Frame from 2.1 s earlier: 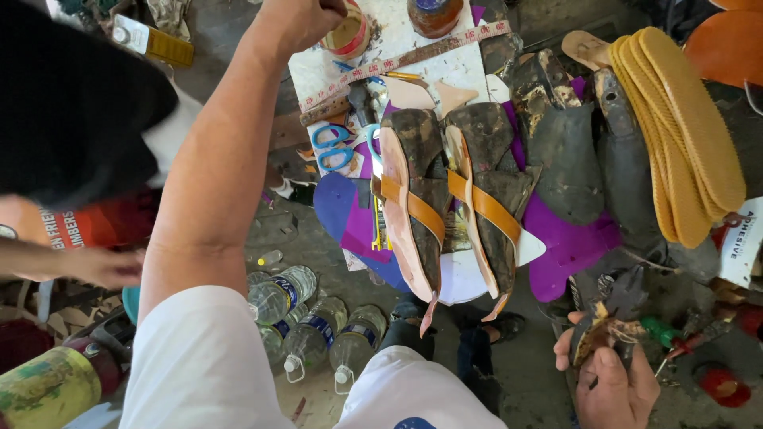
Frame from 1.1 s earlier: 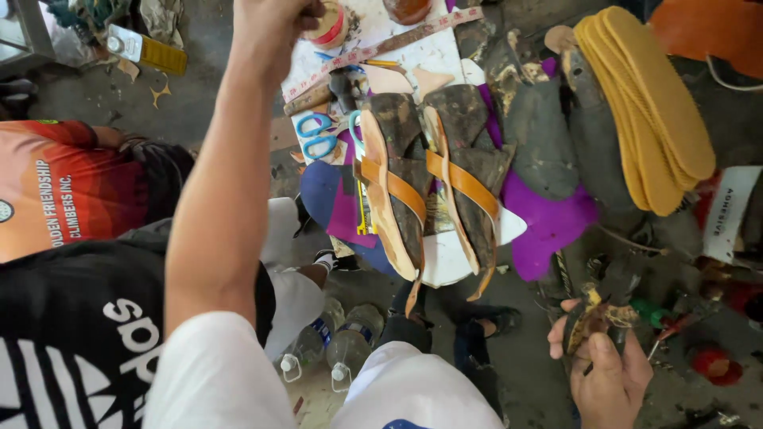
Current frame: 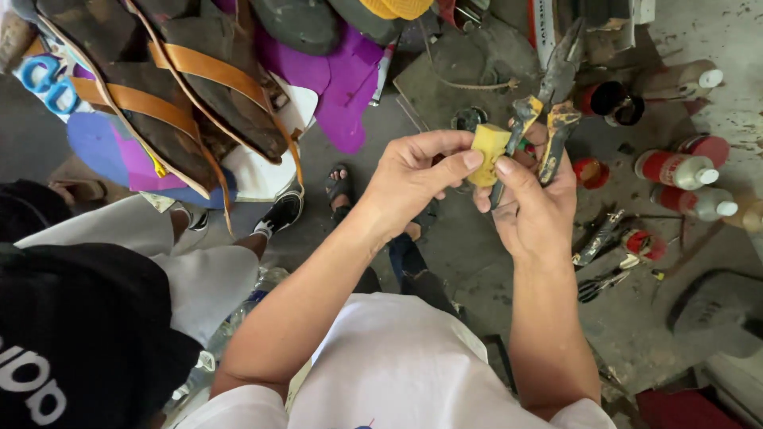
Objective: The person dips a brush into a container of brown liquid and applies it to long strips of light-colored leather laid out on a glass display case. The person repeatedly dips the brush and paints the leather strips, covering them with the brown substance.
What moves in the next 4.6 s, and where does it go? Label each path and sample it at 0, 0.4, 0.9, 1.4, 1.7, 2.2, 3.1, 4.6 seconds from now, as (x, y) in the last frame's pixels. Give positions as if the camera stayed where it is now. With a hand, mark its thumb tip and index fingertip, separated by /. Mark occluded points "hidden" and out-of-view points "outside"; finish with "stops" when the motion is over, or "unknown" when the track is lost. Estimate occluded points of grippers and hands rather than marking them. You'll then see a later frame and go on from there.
pliers with worn yellow and black handles: (548, 110) (559, 111) (554, 117) (517, 187) (504, 192) (516, 202) (571, 302) (551, 100)
small yellow sponge: (488, 154) (506, 157) (493, 141) (453, 130) (478, 136) (508, 151) (592, 268) (559, 60)
left hand: (476, 155)/(476, 142) (494, 159)/(489, 131) (495, 163)/(481, 141) (440, 139)/(445, 127) (464, 146)/(464, 135) (493, 154)/(493, 148) (580, 207)/(596, 159) (390, 195)/(391, 197)
right hand: (498, 162)/(516, 128) (517, 164)/(528, 131) (498, 159)/(528, 126) (489, 214)/(498, 213) (474, 226)/(504, 230) (499, 226)/(519, 238) (561, 313)/(559, 331) (532, 116)/(553, 115)

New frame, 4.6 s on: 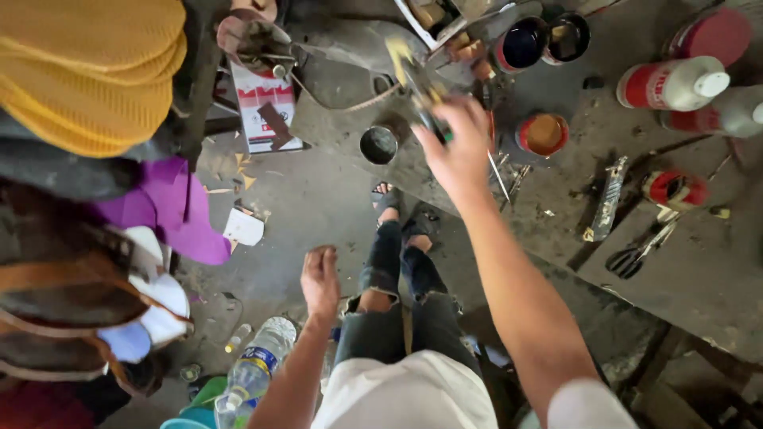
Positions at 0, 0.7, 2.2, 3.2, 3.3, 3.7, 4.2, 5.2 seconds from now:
pliers with worn yellow and black handles: (427, 95) (401, 72) stops
small yellow sponge: (399, 55) (376, 27) (376, 27) hidden hidden hidden hidden hidden
red can of dark liquid: (674, 189) (674, 189) (734, 178) (633, 149) (629, 147) (625, 150) (627, 150) (619, 124)
left hand: (329, 251)/(334, 250) (348, 238)/(349, 245) (443, 300)/(437, 279) (440, 302)/(429, 281) (440, 302)/(428, 282) stops
right hand: (412, 125)/(434, 114) (412, 91)/(430, 85) (698, 179)/outside (641, 151)/(660, 131) (637, 154)/(651, 133) (623, 155)/(645, 133) (622, 145)/(646, 134) (603, 135)/(655, 124)

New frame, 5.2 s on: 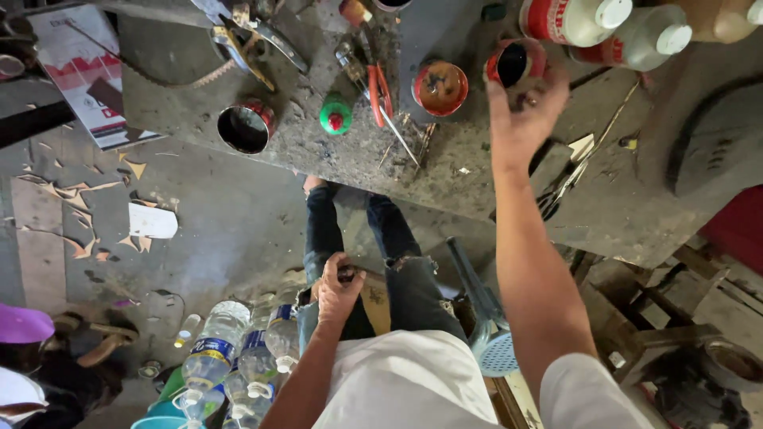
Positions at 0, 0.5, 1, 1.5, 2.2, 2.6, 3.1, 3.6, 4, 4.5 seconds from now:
pliers with worn yellow and black handles: (236, 26) (236, 26) (236, 26) (236, 26) (236, 26) (236, 26) (236, 26) (233, 29) (249, 35) (230, 39)
thin stirring stick: (426, 143) (426, 143) (442, 96) (443, 93) (446, 82) hidden hidden hidden hidden hidden
left hand: (362, 274)/(345, 255) (365, 273)/(348, 254) (365, 273)/(347, 254) (365, 273)/(347, 254) (365, 272)/(347, 253) (359, 268)/(350, 259) (328, 266)/(331, 271) (303, 252)/(305, 253) (226, 3)/(186, 11) (200, 14)/(162, 8)
right hand: (497, 84)/(549, 66) (442, 113)/(446, 105) (446, 102)/(446, 101) (444, 98)/(445, 98) (446, 100)/(446, 98) (446, 128)/(450, 135) (220, 60)/outside (251, 52)/(263, 14) (281, 74)/(289, 52) (260, 88)/(277, 11)

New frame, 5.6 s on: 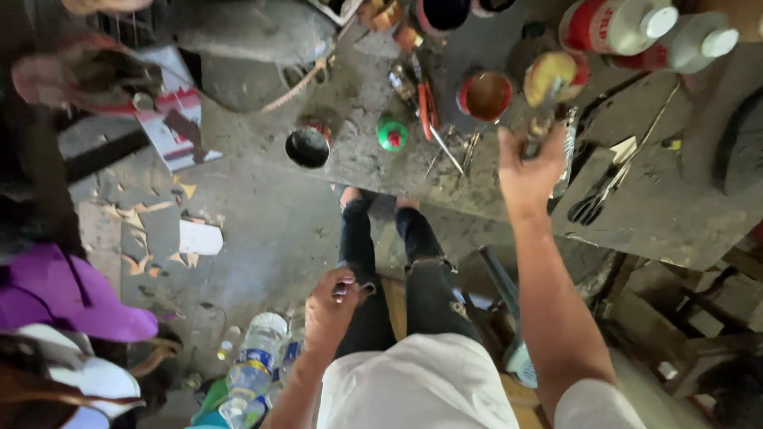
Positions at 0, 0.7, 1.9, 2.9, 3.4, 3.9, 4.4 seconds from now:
pliers with worn yellow and black handles: (542, 119) (477, 88) outside outside outside outside outside
small yellow sponge: (548, 74) (445, 50) outside outside outside outside outside
red can of brown liquid: (485, 95) (472, 98) outside outside outside outside outside
left hand: (354, 289)/(352, 278) (371, 310)/(363, 305) (195, 427)/(192, 419) outside outside outside outside
right hand: (503, 132)/(529, 125) (464, 109)/(496, 70) outside outside outside outside outside

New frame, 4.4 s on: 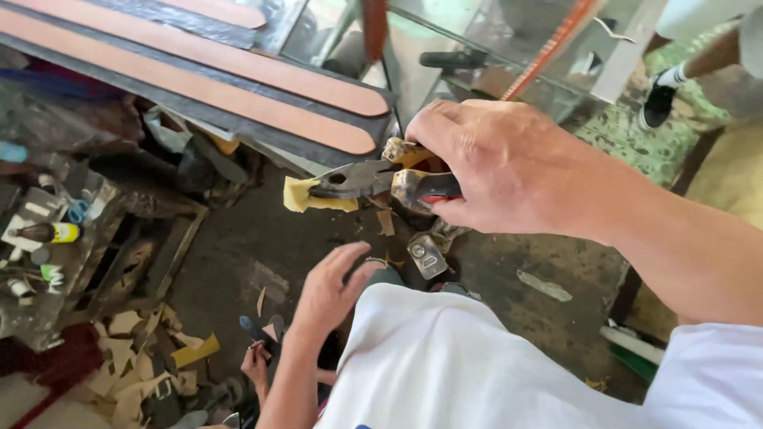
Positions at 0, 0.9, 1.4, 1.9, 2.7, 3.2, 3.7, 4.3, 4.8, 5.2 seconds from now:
pliers with worn yellow and black handles: (393, 179) outside outside outside outside outside outside outside outside outside
small yellow sponge: (308, 195) outside outside outside outside outside outside outside outside outside
red can of brown liquid: (432, 195) outside outside outside outside outside outside outside outside outside
long light leather strip: (215, 7) (215, 7) (215, 7) (215, 7) (211, 38) (209, 4) outside outside stops
left hand: (370, 268)/(368, 250) (74, 64)/(87, 85) outside outside outside outside outside outside outside outside
right hand: (428, 203)/(439, 162) outside outside outside outside outside outside outside unknown

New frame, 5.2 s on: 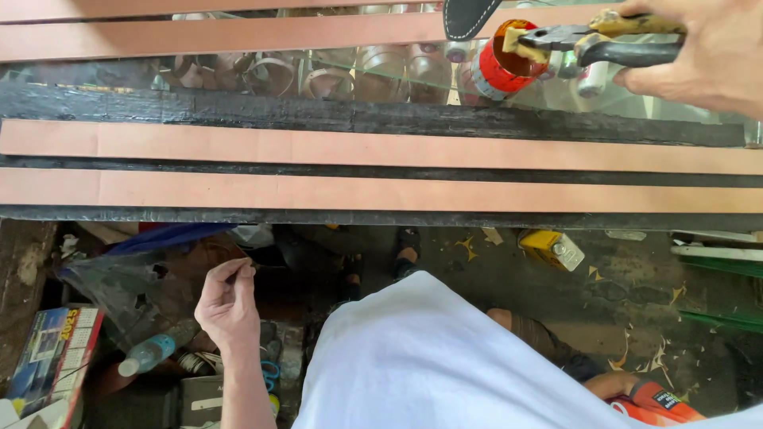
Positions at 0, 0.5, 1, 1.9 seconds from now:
pliers with worn yellow and black handles: (594, 42) (562, 51) (553, 57) (616, 26)
small yellow sponge: (522, 44) (512, 61) (511, 66) (534, 29)
left hand: (244, 267)/(244, 263) (246, 282)/(246, 277) (254, 278)/(251, 273) (290, 291)/(289, 287)
right hand: (623, 79)/(620, 17) (590, 83)/(588, 27) (591, 81)/(580, 31) (641, 66)/(628, 18)

